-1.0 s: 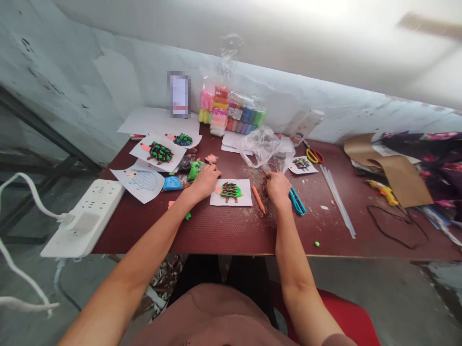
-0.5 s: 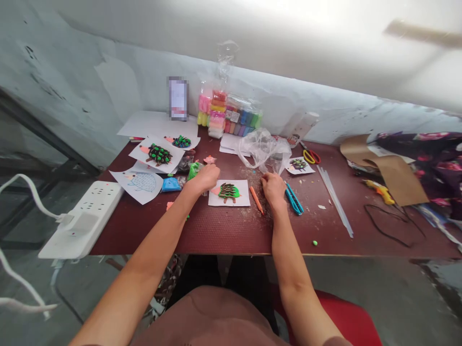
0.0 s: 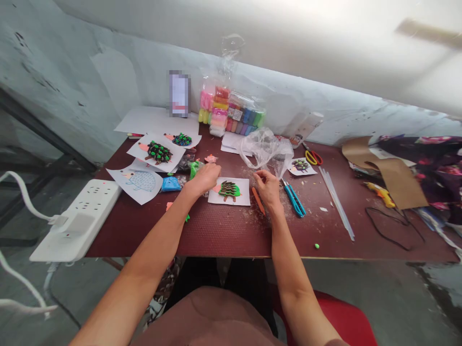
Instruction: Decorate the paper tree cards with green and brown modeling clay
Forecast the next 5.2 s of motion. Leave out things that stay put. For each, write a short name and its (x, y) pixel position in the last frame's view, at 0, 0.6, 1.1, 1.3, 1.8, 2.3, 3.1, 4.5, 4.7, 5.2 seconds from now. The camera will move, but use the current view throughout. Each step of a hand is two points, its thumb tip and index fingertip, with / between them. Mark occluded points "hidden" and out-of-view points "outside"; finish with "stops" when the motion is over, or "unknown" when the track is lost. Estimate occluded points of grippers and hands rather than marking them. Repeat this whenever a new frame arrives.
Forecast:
small brown twig: (255, 174) (238, 184) (237, 185) (236, 185) (238, 183) hidden hidden hidden hidden hidden
right hand: (255, 175)/(251, 176) (242, 184)/(238, 184) (240, 185)/(236, 186) (240, 185)/(236, 187) (243, 183)/(238, 182) (271, 186)/(271, 186) (245, 188)/(242, 189) (246, 186)/(242, 185) (267, 184)/(263, 183) (273, 185)/(269, 186)

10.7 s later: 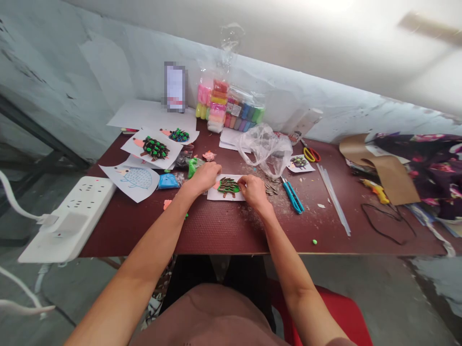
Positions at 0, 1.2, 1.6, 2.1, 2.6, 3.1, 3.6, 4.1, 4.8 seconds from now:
right hand: (241, 183)/(237, 184) (254, 185)/(249, 182) (244, 188)/(240, 188) (241, 187)/(238, 187) (241, 188)/(238, 190) (258, 185)/(255, 185) (274, 193)/(270, 192) (271, 188)/(269, 188) (250, 191)/(247, 192)

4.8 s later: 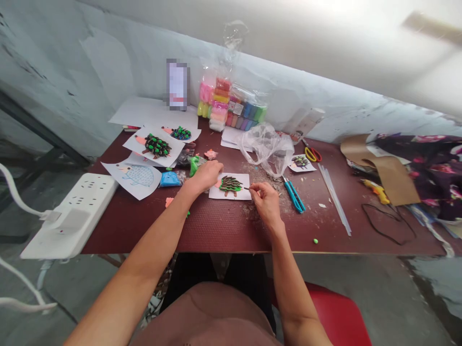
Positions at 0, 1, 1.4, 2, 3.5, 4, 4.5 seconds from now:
right hand: (252, 190)/(248, 191) (243, 189)/(240, 190) (243, 189)/(240, 191) (260, 185)/(257, 187) (241, 190)/(239, 192) (241, 189)/(237, 194) (250, 191)/(246, 192)

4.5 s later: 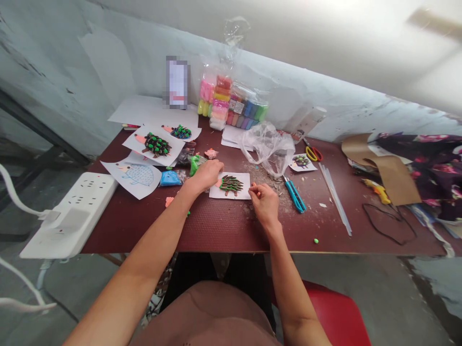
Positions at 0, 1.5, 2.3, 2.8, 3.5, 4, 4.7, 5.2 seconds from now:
pink clay piece: (211, 153) (211, 153) (211, 153) (211, 153) (211, 153) (211, 153) (217, 151) (223, 149)
clear plastic bag: (268, 148) (268, 148) (268, 148) (268, 148) (278, 140) (271, 146) stops
left hand: (215, 172)/(220, 173) (220, 169)/(228, 171) (218, 175)/(228, 176) (217, 171)/(228, 173) (212, 154)/(218, 155) (206, 159)/(208, 153) (212, 153)/(212, 152) (224, 146)/(225, 150)
right hand: (250, 190)/(246, 191) (243, 173)/(236, 172) (234, 175)/(230, 176) (239, 176)/(233, 176) (254, 158)/(255, 151) (238, 159)/(235, 164) (232, 162)/(229, 167) (236, 162)/(231, 165)

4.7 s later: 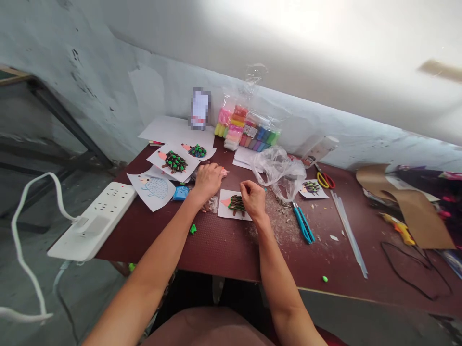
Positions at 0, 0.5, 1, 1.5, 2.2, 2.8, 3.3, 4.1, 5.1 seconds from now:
pink clay piece: (229, 173) (234, 173) (238, 183) (233, 173) stops
green clay packet: hidden hidden hidden (210, 188) (212, 187) (228, 181) (228, 179) (225, 188) (227, 183)
left hand: (223, 173)/(223, 172) (235, 169)/(235, 172) (232, 175)/(233, 171) (213, 176)/(215, 173) (217, 180)/(217, 173) (230, 181)/(233, 167) (234, 185)/(229, 181) (236, 182)/(234, 184) (236, 185)/(232, 185)
right hand: (241, 184)/(238, 188) (245, 185)/(240, 186) (242, 182)/(242, 186) (236, 173)/(238, 173) (241, 179)/(237, 181) (229, 180)/(227, 178) (236, 182)/(233, 179) (234, 187)/(231, 184) (233, 188)/(231, 190)

